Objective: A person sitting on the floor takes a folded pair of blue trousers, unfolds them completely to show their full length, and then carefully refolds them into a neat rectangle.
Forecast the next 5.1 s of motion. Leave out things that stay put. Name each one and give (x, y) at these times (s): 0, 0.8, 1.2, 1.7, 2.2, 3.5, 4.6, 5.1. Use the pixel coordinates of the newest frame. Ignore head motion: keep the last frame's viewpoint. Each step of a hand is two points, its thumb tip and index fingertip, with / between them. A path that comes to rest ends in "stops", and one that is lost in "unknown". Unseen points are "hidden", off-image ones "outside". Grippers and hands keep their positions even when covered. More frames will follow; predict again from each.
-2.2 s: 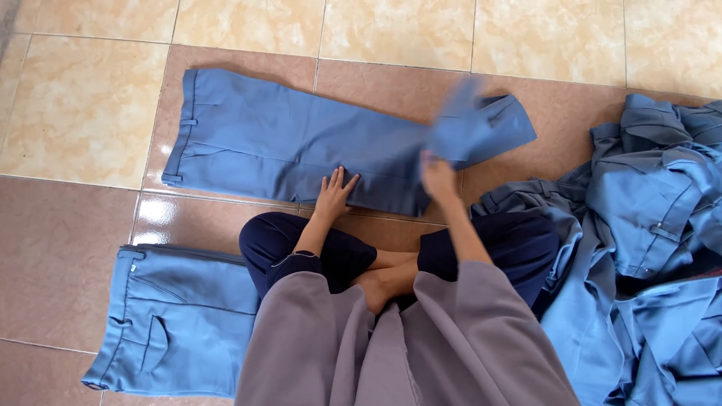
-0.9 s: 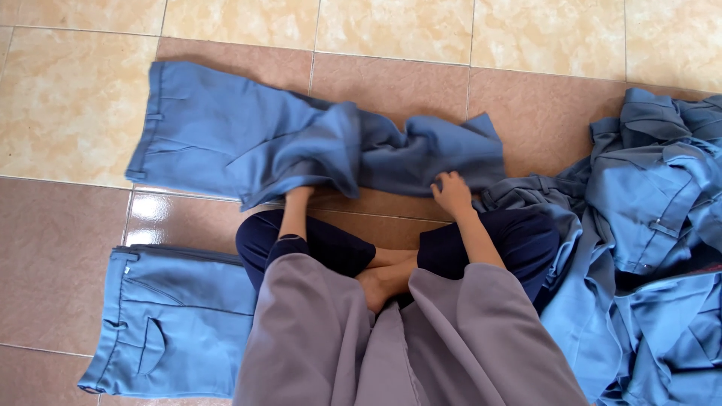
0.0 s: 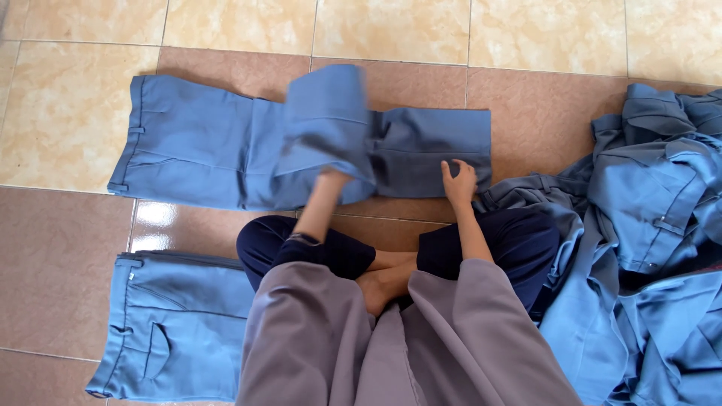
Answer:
blue trousers: (296, 152) (306, 153) (300, 149) (298, 149) (302, 150) (310, 148) (296, 146) (281, 146)
left hand: (350, 151)/(353, 141) (362, 216)/(361, 175) (328, 193)/(336, 167) (336, 197)/(334, 168) (331, 187)/(330, 157) (358, 209)/(350, 176) (410, 172)/(399, 172) (319, 159)/(316, 150)
right hand: (443, 161)/(454, 161) (426, 171)/(445, 150) (468, 165)/(466, 163) (451, 157)/(456, 161) (487, 76)/(474, 69) (522, 144)/(535, 140) (408, 190)/(401, 179) (418, 184)/(428, 166)

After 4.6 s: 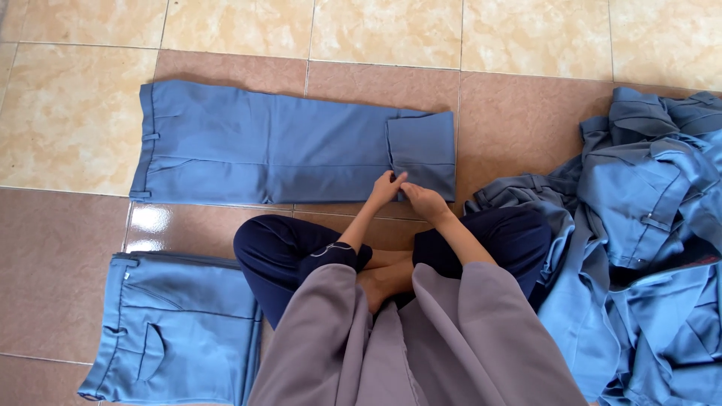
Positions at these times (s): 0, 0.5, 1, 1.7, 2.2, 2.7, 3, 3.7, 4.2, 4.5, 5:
blue trousers: (296, 147) (281, 147) (267, 145) (274, 148) (364, 152) (397, 153) (386, 152) (376, 150) (369, 152) (355, 152) (345, 151)
left hand: (408, 174)/(397, 174) (318, 160)/(315, 152) (298, 177)/(269, 164) (312, 178)/(280, 166) (333, 176)/(322, 161) (332, 183)/(314, 160) (333, 182)/(314, 160) (414, 171)/(407, 171) (369, 164)/(366, 156) (313, 156)/(310, 150) (331, 178)/(325, 179)
right hand: (406, 191)/(399, 180) (416, 185)/(426, 168) (406, 192)/(411, 181) (397, 173)/(404, 161) (499, 148)/(507, 144) (510, 157)/(516, 149) (450, 168)/(460, 153) (407, 185)/(409, 178) (420, 174)/(428, 163) (432, 186)/(422, 163) (408, 195)/(395, 185)

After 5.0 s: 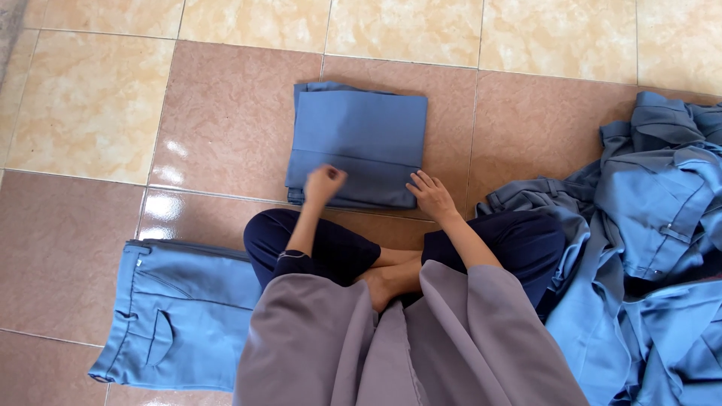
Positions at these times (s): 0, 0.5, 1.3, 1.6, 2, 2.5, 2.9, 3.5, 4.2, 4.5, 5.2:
blue trousers: (358, 147) (393, 152) (388, 141) (386, 141) (388, 141) (387, 142) (386, 143) stops
left hand: (343, 173)/(336, 174) (355, 191)/(349, 163) (349, 189)/(339, 167) (344, 182)/(328, 175) (345, 180)/(331, 169) (348, 178)/(336, 170) (349, 185)/(338, 184) (351, 180)/(338, 175) (354, 177)/(346, 174) (350, 178)/(338, 176) (370, 189)/(361, 158)
right hand: (420, 194)/(407, 184) (395, 218)/(400, 201) (428, 191)/(441, 173) (423, 190)/(436, 180) (424, 183)/(431, 176) (422, 182)/(423, 175) (426, 181)/(435, 176) (433, 179)/(439, 173) (430, 172)/(440, 174) (429, 177)/(433, 181) (433, 178)/(453, 171)

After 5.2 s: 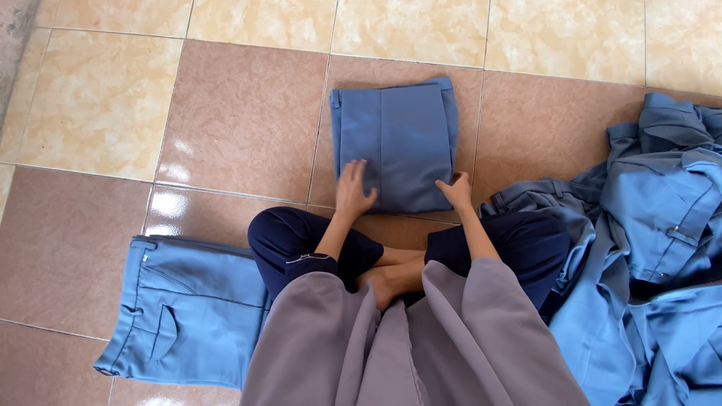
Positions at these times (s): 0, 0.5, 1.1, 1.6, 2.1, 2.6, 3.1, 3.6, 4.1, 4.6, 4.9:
blue trousers: (395, 147) (419, 147) (413, 135) (408, 133) (406, 143) (404, 151) stops
left hand: (373, 190)/(364, 159) (410, 212)/(410, 166) (448, 198)/(448, 186) (367, 175)/(358, 166) (357, 183)/(346, 179) (354, 172)/(347, 156) (381, 134)/(381, 116) (378, 135)/(379, 120) (383, 137)/(380, 127) (385, 155)/(384, 129) (389, 146)/(378, 135)
right hand: (436, 179)/(457, 172) (453, 158)/(467, 140) (356, 192)/(365, 175) (439, 160)/(447, 149) (450, 197)/(461, 190) (436, 175)/(457, 148) (409, 188)/(422, 158) (408, 187)/(421, 157) unknown

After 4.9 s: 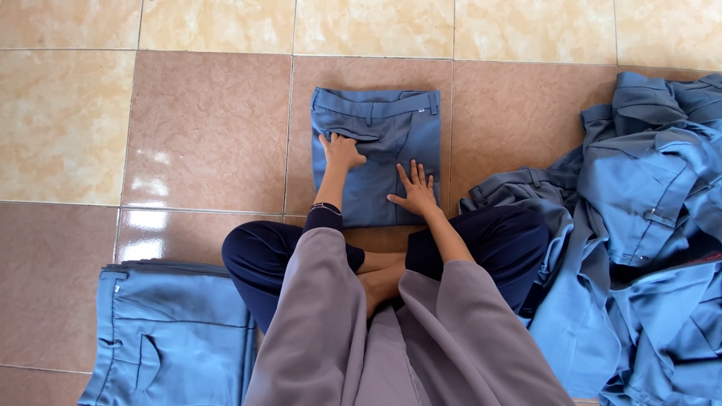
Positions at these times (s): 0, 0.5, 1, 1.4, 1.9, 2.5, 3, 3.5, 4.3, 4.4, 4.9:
blue trousers: (376, 157) (375, 157) (376, 156) (376, 157) (377, 155) (375, 156) (374, 153) (373, 159) (384, 148) (379, 144) (287, 173)
left hand: (365, 155)/(353, 144) (350, 142)/(346, 134) (353, 155)/(361, 139) (355, 158)/(349, 133) (330, 159)/(327, 150) (326, 186)/(315, 177) (318, 174)/(314, 177) (331, 183)/(319, 177) (325, 146)/(320, 151) (318, 147)/(314, 149) (223, 220)/(225, 211)
right hand: (387, 196)/(398, 163) (387, 196)/(398, 163) (387, 196)/(399, 164) (387, 196)/(399, 163) (386, 194)/(398, 162) (424, 174)/(445, 169) (432, 167)/(441, 168) (422, 173)/(433, 168) (434, 149)/(447, 147) (436, 145)/(450, 143) (351, 160)/(369, 143)

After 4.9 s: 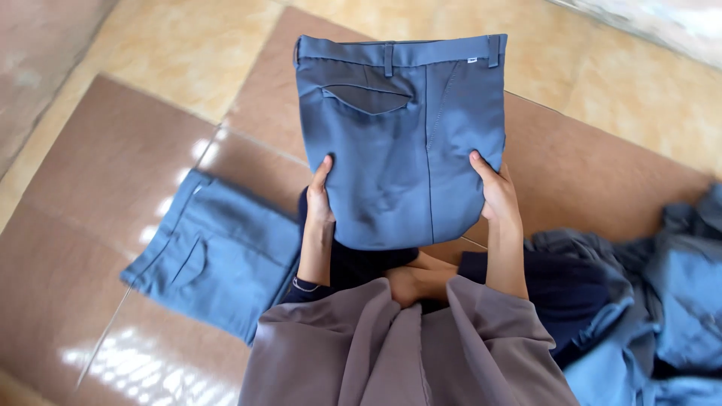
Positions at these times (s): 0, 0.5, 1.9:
blue trousers: (403, 140) (261, 186) (212, 251)
left hand: (329, 158)/(325, 153) (210, 247)/(212, 239) (219, 288)/(180, 298)
right hand: (468, 151)/(483, 144) (308, 166)/(318, 151) (244, 222)/(237, 199)

